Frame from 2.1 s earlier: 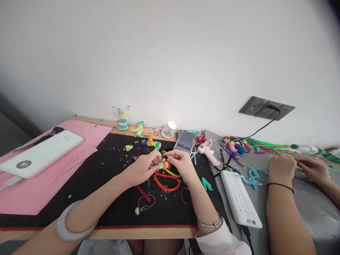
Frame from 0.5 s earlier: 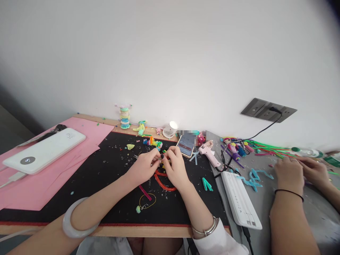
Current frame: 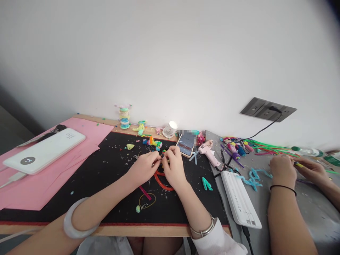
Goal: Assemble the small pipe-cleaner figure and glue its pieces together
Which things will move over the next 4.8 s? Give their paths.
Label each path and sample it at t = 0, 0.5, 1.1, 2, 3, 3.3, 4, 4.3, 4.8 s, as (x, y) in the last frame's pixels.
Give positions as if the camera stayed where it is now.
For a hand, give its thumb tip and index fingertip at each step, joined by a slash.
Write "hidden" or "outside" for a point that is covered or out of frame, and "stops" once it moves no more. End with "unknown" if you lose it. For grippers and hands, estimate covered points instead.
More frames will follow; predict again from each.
left hand: (159, 160)/(158, 164) (160, 158)/(161, 158) (164, 156)/(161, 158) (162, 154)/(158, 156) (158, 149)/(155, 152) (159, 151)/(154, 154) (160, 153)/(157, 153) stops
right hand: (166, 157)/(165, 160) (167, 155)/(168, 161) (168, 154)/(166, 160) (166, 151)/(165, 152) (165, 153)/(163, 149) stops

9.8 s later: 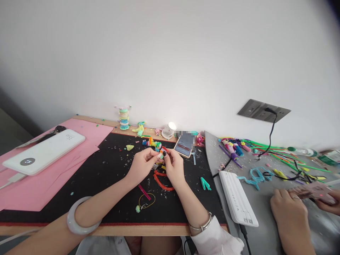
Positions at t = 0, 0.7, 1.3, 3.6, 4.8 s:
small multicolored pipe-cleaner figure: (162, 153) (164, 152) (152, 148) (155, 146) (155, 146)
pink hot glue gun: (317, 192) (317, 192) (317, 192) (190, 149) (181, 152)
left hand: (162, 156)/(161, 157) (162, 155)/(162, 153) (153, 147)/(142, 146) (159, 152)/(154, 140) (158, 152)/(155, 141)
right hand: (166, 153)/(162, 152) (169, 151)/(166, 147) (176, 149)/(173, 146) (183, 156)/(180, 150) (177, 158)/(173, 152)

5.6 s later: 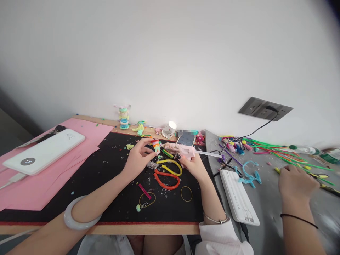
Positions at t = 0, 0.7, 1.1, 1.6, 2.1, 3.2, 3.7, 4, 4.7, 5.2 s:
small multicolored pipe-cleaner figure: (156, 146) (157, 146) (157, 146) (157, 146) (153, 143) (138, 136) (146, 139) (153, 145) (159, 150) (145, 138)
pink hot glue gun: (183, 150) (181, 151) (180, 152) (182, 151) (191, 145) (208, 151) stops
short magenta pipe-cleaner piece: (144, 191) (144, 191) (144, 191) (144, 191) (144, 191) (144, 191) (150, 166) (165, 151) (165, 153) (171, 149)
left hand: (158, 151)/(154, 141) (158, 152)/(154, 141) (158, 152)/(154, 141) (158, 151)/(154, 141) (155, 148)/(151, 137) (143, 141)/(136, 131) (149, 145)/(144, 133) (156, 150)/(154, 138) (161, 156)/(160, 143) (145, 141)/(144, 133)
right hand: (178, 157)/(175, 152) (177, 158)/(174, 151) (176, 158)/(173, 154) (178, 157)/(175, 151) (187, 150)/(186, 147) (175, 156)/(173, 158) (157, 169)/(153, 168) (169, 153)/(166, 152) (170, 152)/(170, 152) (177, 148)/(175, 149)

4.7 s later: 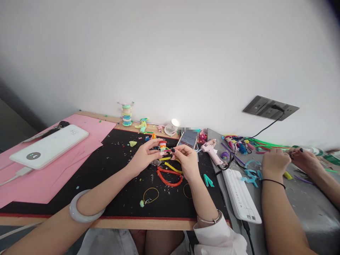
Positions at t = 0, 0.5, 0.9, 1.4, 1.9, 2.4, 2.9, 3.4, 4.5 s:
small multicolored pipe-cleaner figure: (163, 147) (149, 136) (133, 129) (135, 130) (140, 132) (144, 134) (153, 140) (156, 143) (161, 156)
short magenta pipe-cleaner piece: (169, 151) (175, 146) (158, 154) stops
teal zigzag pipe cleaner: (208, 181) (208, 181) (208, 181) (208, 181) (208, 181) (209, 181) (192, 154) (171, 144) (163, 149)
short lime-green pipe-cleaner piece: (171, 151) (171, 151) (171, 151) (171, 151) (162, 151) stops
left hand: (165, 153)/(164, 141) (149, 138)/(148, 130) (133, 132)/(130, 125) (135, 132)/(133, 125) (140, 134)/(138, 125) (146, 137)/(144, 127) (154, 141)/(154, 133) (158, 145)/(159, 137) (163, 155)/(166, 145)
right hand: (174, 149)/(174, 149) (181, 146)/(179, 147) (173, 151)/(171, 153) (178, 150)/(175, 149) (170, 151)/(167, 148) (208, 174)/(206, 172) (194, 156)/(191, 149) (175, 146)/(173, 138) (167, 151)/(163, 149)

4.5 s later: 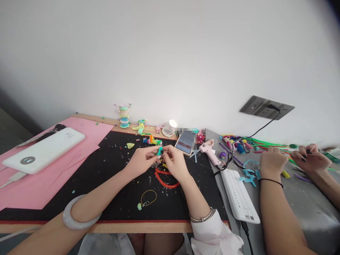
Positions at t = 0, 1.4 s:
small multicolored pipe-cleaner figure: (159, 157) (146, 152)
teal zigzag pipe cleaner: (160, 151) (169, 147)
left hand: (160, 156)/(163, 146) (138, 135)/(141, 133)
right hand: (165, 153)/(160, 151) (169, 150)/(168, 146)

